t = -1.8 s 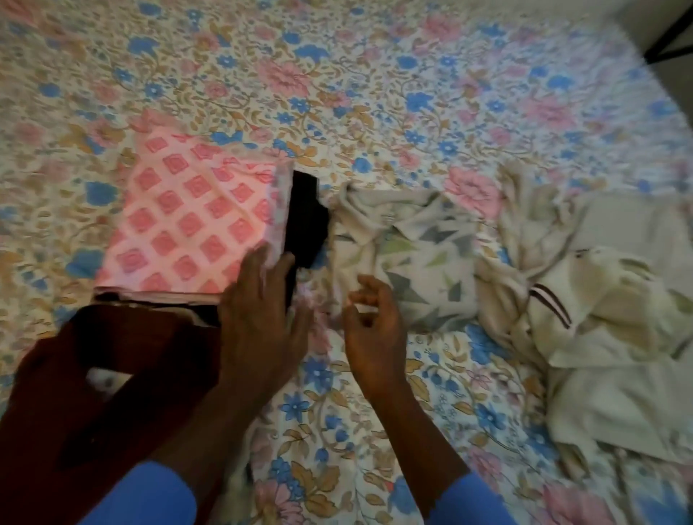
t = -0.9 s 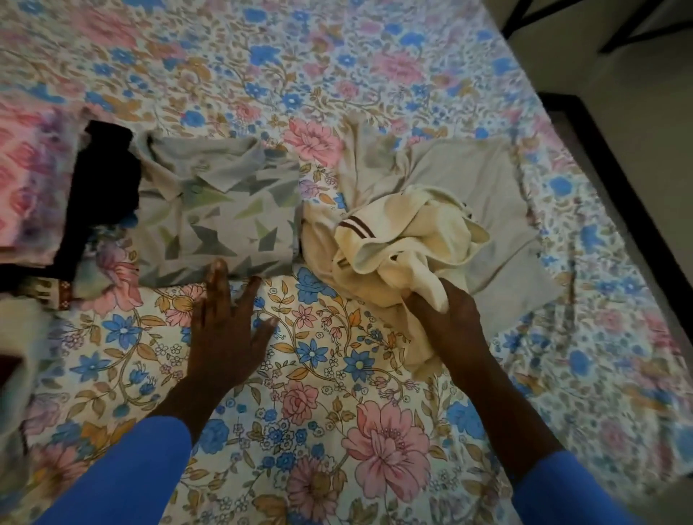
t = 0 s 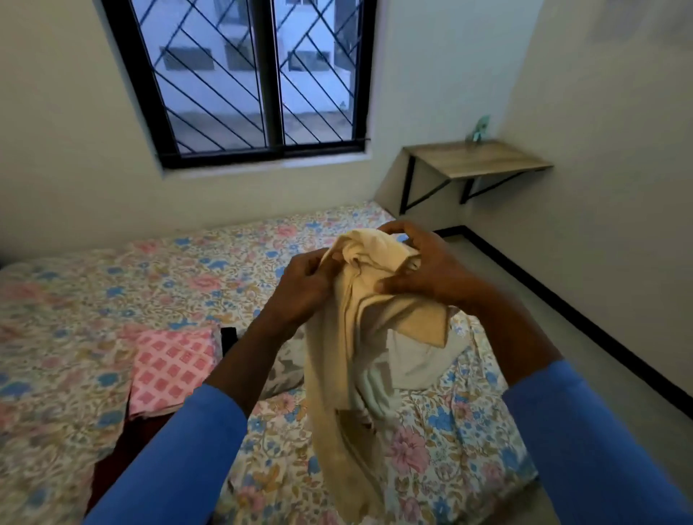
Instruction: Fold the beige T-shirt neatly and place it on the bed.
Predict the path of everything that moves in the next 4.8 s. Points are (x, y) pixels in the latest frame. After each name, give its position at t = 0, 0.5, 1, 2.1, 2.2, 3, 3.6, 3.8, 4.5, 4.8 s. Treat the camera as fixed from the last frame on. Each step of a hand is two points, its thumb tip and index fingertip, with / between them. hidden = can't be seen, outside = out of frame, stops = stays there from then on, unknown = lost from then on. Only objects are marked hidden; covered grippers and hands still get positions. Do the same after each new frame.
cream sleeveless shirt with maroon stripes: (357, 341) (331, 434) (377, 389) (412, 373) (408, 371) (398, 382) (393, 376) (410, 373) (539, 229) (475, 289)
left hand: (340, 253)/(349, 268) (368, 323)/(360, 264) (338, 286)/(335, 271) (264, 280)/(266, 276) (250, 281)/(251, 279) (283, 295)/(302, 287) (250, 268)/(253, 277) (303, 261)/(299, 257) (445, 133)/(448, 125) (371, 232)/(372, 229)
right hand: (376, 283)/(378, 243) (374, 272)/(367, 270) (489, 274)/(461, 250) (517, 298)/(542, 280) (520, 323)/(529, 293) (550, 314)/(550, 295) (597, 338)/(597, 333) (616, 341)/(605, 337) outside (630, 389)/(641, 399)

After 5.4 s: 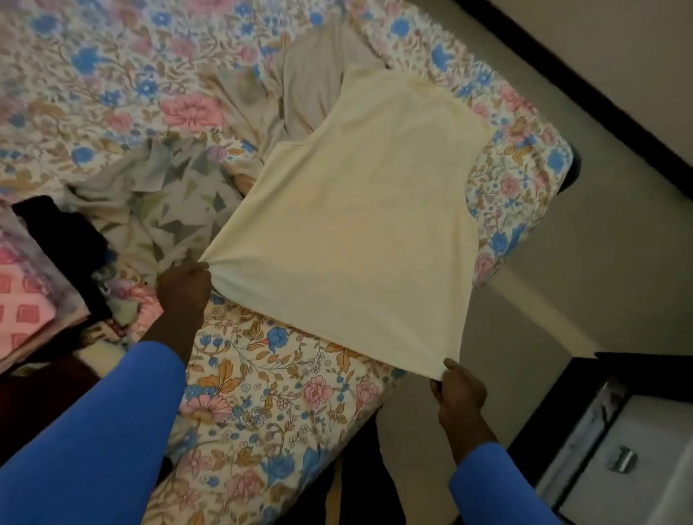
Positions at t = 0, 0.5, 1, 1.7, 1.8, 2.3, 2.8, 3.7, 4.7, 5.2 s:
cream sleeveless shirt with maroon stripes: (363, 222) (342, 222) (353, 233) (387, 219) (389, 221) (389, 220) (391, 221) (389, 234) (380, 217) (370, 211)
left hand: (208, 270)/(205, 268) (214, 272)/(203, 269) (206, 267)/(202, 266) (339, 306)/(336, 319) (339, 291)/(333, 298) (288, 257)/(278, 273) (287, 259)/(269, 276) (439, 337)/(433, 326) (393, 280)/(380, 256) (418, 202)/(405, 186)
right hand: (444, 383)/(440, 368) (350, 211)/(345, 209) (269, 145)/(274, 146) (390, 201)/(394, 192) (387, 195)/(391, 188) (353, 154)/(360, 152) (358, 181)/(364, 171) (459, 231)/(468, 229) (446, 190)/(455, 176) (479, 120)/(485, 119)

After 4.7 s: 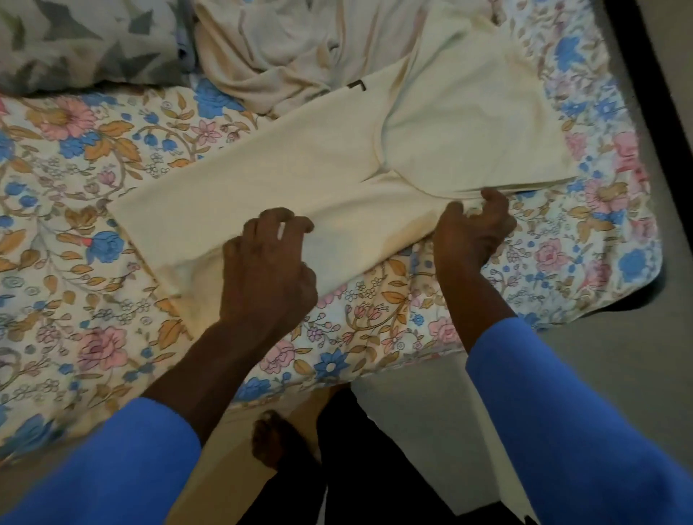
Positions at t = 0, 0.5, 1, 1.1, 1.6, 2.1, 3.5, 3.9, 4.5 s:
cream sleeveless shirt with maroon stripes: (352, 179) (358, 167) (366, 151) (346, 165) (398, 175) (351, 135) (361, 174) (434, 106) (434, 126)
left hand: (308, 269)/(313, 226) (422, 197)/(419, 167) (417, 186)/(414, 165) (432, 167)/(427, 141) (472, 13)/(450, 7) (506, 64)/(498, 35) (156, 205)/(143, 206) (315, 83)/(299, 62) (324, 148)/(286, 152)
right hand: (468, 204)/(493, 194) (575, 147)/(586, 149) (517, 132)/(535, 114) (507, 131)/(529, 105) (503, 131)/(523, 98) (506, 129)/(521, 101) (213, 302)/(184, 283) (403, 180)/(388, 170) (439, 177)/(441, 163)

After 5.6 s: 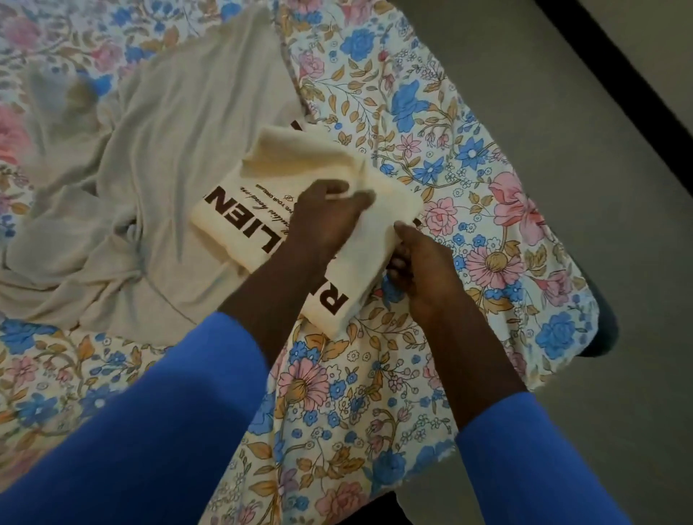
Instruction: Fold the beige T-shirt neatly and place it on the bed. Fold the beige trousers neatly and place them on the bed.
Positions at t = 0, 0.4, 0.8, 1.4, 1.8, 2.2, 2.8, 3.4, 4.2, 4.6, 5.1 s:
cream sleeveless shirt with maroon stripes: (298, 211) (268, 192) (150, 264) (106, 329) outside outside outside stops
beige T-shirt: (146, 184) (146, 184) (146, 184) (146, 184) (146, 184) (146, 184) (146, 184) (146, 184) (182, 192) outside hidden
left hand: (375, 201)/(352, 197) (330, 225)/(326, 232) (64, 273)/(112, 267) (78, 359)/(92, 344) outside outside (126, 307)/(110, 236) (147, 309)/(174, 253) (135, 302)/(149, 266) outside unknown
right hand: (406, 212)/(382, 233) (412, 211)/(369, 213) (259, 233)/(282, 203) (140, 294)/(178, 242) outside outside (134, 335)/(162, 273) (160, 324)/(176, 281) (131, 300)/(178, 295) outside unknown

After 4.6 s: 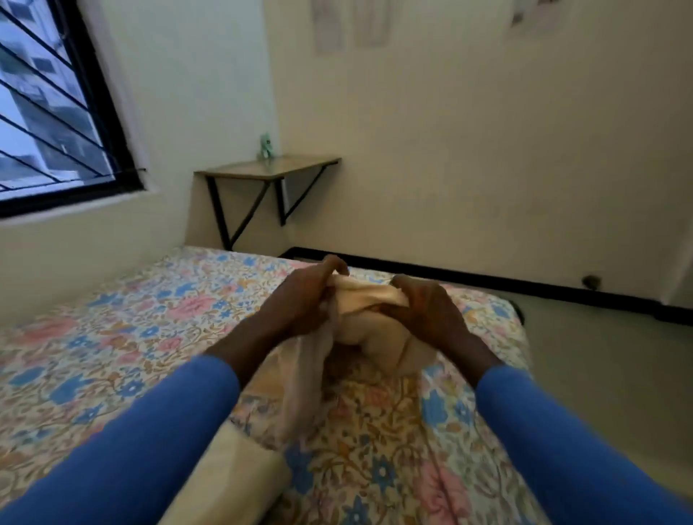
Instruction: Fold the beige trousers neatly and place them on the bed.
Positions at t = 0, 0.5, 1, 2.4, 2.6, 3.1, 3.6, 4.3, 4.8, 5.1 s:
beige T-shirt: (341, 341) (404, 248) (360, 207) (419, 382) (420, 384) (419, 407) (416, 412) (426, 413) (412, 403) (411, 414)
left hand: (330, 288)/(341, 273) (312, 2)/(291, 33) outside (365, 297)/(361, 299) (368, 295)/(364, 295) (380, 343)/(376, 345) (319, 334)/(300, 322) (375, 328)/(360, 325) (334, 379)/(333, 401) (303, 333)/(289, 334)
right hand: (376, 288)/(391, 292) (431, 43)/(456, 48) outside (496, 307)/(497, 305) (497, 303)/(495, 303) (543, 357)/(544, 344) (383, 375)/(393, 354) (383, 376)/(390, 352) (379, 376)/(385, 356) (378, 378)/(383, 360)

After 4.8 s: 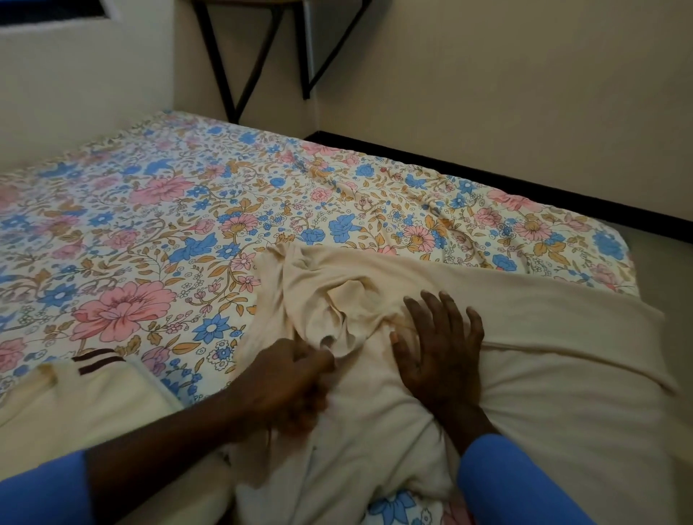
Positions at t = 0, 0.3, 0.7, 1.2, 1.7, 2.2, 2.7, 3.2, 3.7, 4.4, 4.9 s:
beige T-shirt: (444, 373) (435, 377) (431, 374) (431, 376) (406, 376) (405, 372) (429, 400) (427, 407) (430, 408) (432, 393) (423, 406)
left hand: (325, 336)/(320, 371) (294, 249)/(276, 248) (269, 256)/(266, 227) (278, 257)/(285, 237) (260, 260)/(267, 253) (260, 258)/(269, 248) (338, 354)/(318, 332) (288, 357)/(302, 328) (298, 381)/(307, 350) (310, 291)/(293, 257) (275, 327)/(254, 328)
right hand: (400, 331)/(415, 301) (399, 334)/(411, 306) (403, 335)/(410, 306) (392, 326)/(402, 301) (391, 323)/(379, 313) (323, 349)/(330, 331) (369, 344)/(382, 320) (367, 350)/(367, 330) (373, 356)/(377, 343) (386, 289)/(408, 270) (334, 403)/(366, 349)

